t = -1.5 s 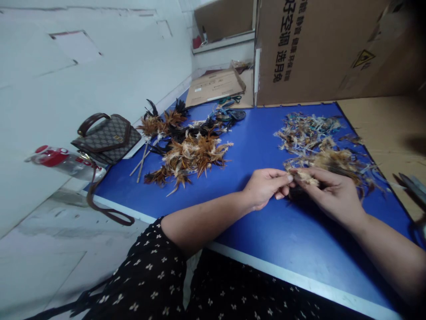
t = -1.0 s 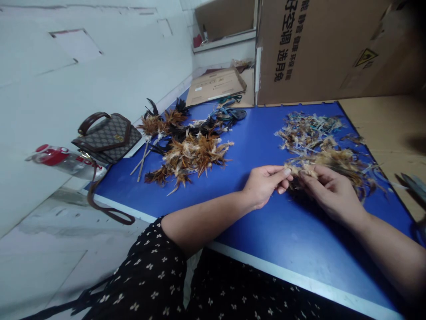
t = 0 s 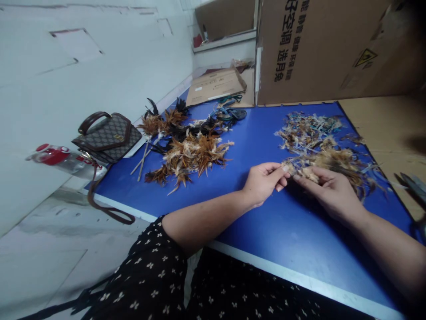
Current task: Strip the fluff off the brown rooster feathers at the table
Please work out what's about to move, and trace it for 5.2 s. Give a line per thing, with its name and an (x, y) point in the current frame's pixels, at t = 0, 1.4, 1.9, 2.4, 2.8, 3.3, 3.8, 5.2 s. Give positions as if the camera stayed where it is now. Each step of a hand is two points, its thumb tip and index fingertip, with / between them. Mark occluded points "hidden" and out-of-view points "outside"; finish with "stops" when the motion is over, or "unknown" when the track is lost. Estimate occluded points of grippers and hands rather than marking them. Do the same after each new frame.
small bunch of brown rooster feathers: (293, 171) (291, 171) (291, 170) (290, 169) (291, 172) (280, 162) (277, 159) (292, 168)
left hand: (294, 165)/(288, 175) (293, 165)/(286, 175) (293, 163)/(287, 172) (293, 164)/(287, 173) (298, 168)/(290, 174) (276, 149)/(274, 156) (266, 140)/(264, 148) (292, 163)/(286, 172)
right hand: (293, 182)/(296, 178) (297, 175)/(301, 183) (294, 175)/(302, 183) (298, 171)/(301, 179) (289, 180)/(292, 187) (319, 159)/(324, 168) (307, 174)/(308, 169) (308, 174)/(306, 164)

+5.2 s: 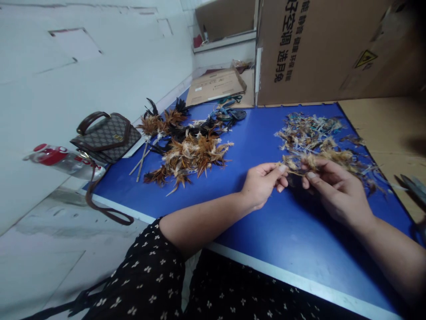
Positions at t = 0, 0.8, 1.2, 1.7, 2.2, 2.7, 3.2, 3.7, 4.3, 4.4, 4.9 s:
left hand: (291, 164)/(286, 174) (289, 165)/(287, 165) (292, 165)/(287, 173) (300, 173)/(292, 175) (294, 166)/(287, 171) (294, 166)/(290, 172) (289, 162)/(285, 170) (294, 166)/(289, 171) (292, 164)/(287, 170) (297, 168)/(292, 174) (302, 171)/(295, 179)
right hand: (307, 176)/(305, 166) (304, 170)/(303, 180) (300, 174)/(302, 174) (291, 180)/(295, 181) (299, 175)/(302, 177) (295, 176)/(296, 176) (303, 169)/(302, 176) (294, 177)/(295, 183) (310, 169)/(305, 167) (302, 174)/(297, 174) (290, 181)/(290, 185)

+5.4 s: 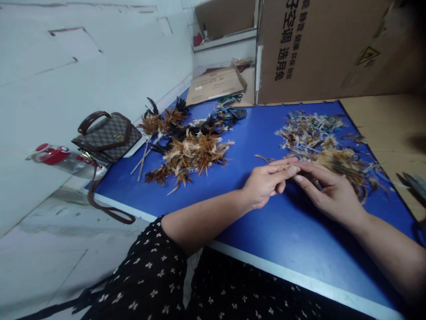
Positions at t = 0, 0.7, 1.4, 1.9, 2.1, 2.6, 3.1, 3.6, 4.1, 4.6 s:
small bunch of brown rooster feathers: (294, 172) (296, 174) (294, 174) (294, 182) (296, 183) (295, 182) (296, 176) (298, 182) (275, 155) (268, 154)
left hand: (301, 168)/(301, 173) (302, 171)/(301, 177) (302, 171)/(300, 178) (303, 175)/(297, 186) (305, 176)/(297, 188) (307, 175)/(294, 186) (303, 172)/(298, 173) (306, 176)/(309, 178) (267, 142)/(267, 145) (261, 139)/(260, 145)
right hand: (295, 178)/(289, 171) (296, 178)/(299, 189) (306, 175)/(300, 169) (304, 181)/(293, 172) (304, 181)/(291, 172) (303, 182)/(291, 171) (303, 177)/(291, 165) (300, 179)/(292, 186) (321, 164)/(312, 175) (316, 167)/(318, 177)

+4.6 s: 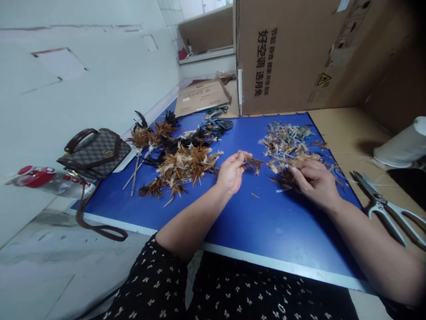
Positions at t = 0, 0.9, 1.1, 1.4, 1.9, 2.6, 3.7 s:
small bunch of brown rooster feathers: (252, 164) (255, 170) (256, 171) (256, 171) (256, 171) (254, 169) (272, 180)
left hand: (246, 152)/(245, 156) (254, 158)/(254, 163) (255, 159)/(256, 165) (255, 159)/(257, 166) (257, 160)/(258, 167) (258, 160)/(260, 168) (275, 178)/(270, 185)
right hand: (290, 172)/(293, 180) (295, 167)/(294, 161) (300, 145)/(306, 155) (292, 116)/(295, 116) (297, 108)/(300, 112) (278, 153)/(283, 157) (279, 185)/(271, 177)

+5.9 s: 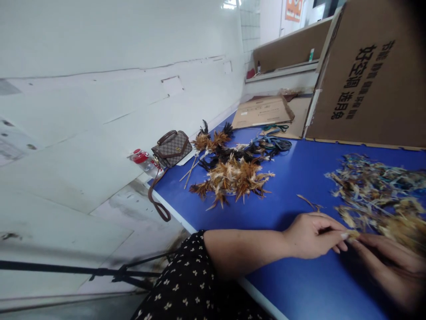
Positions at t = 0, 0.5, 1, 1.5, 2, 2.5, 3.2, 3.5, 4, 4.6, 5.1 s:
small bunch of brown rooster feathers: (350, 236) (349, 234) (344, 230) (337, 220) (352, 236) (341, 226) (340, 227) (336, 220) (340, 225) (345, 228) (343, 242)
left hand: (353, 237)/(349, 241) (357, 236)/(347, 238) (357, 234)/(342, 236) (344, 221)/(335, 227) (352, 238)/(353, 241) (349, 227)/(340, 234) (350, 228)/(339, 235) (341, 221)/(335, 223) (346, 226)/(340, 227) (351, 233)/(347, 234) (339, 243)/(340, 248)

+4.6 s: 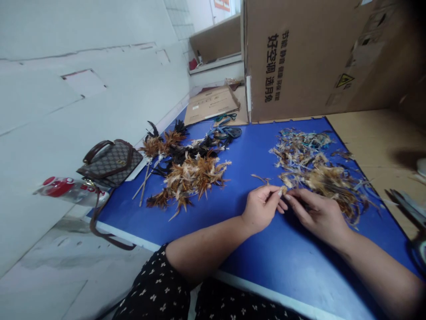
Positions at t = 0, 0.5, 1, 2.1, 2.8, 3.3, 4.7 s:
small bunch of brown rooster feathers: (284, 190) (286, 202) (279, 196) (281, 194) (285, 202) (284, 195) (284, 197)
left hand: (287, 193)/(286, 194) (284, 204)/(286, 207) (281, 192)/(279, 199) (287, 192)/(279, 200) (284, 210)/(283, 216) (289, 194)/(281, 198) (288, 196)/(286, 197)
right hand: (288, 200)/(285, 201) (297, 203)/(293, 204) (291, 206)/(286, 209) (285, 208)/(287, 217) (298, 210)/(293, 216) (285, 204)/(288, 213) (289, 198)/(286, 187)

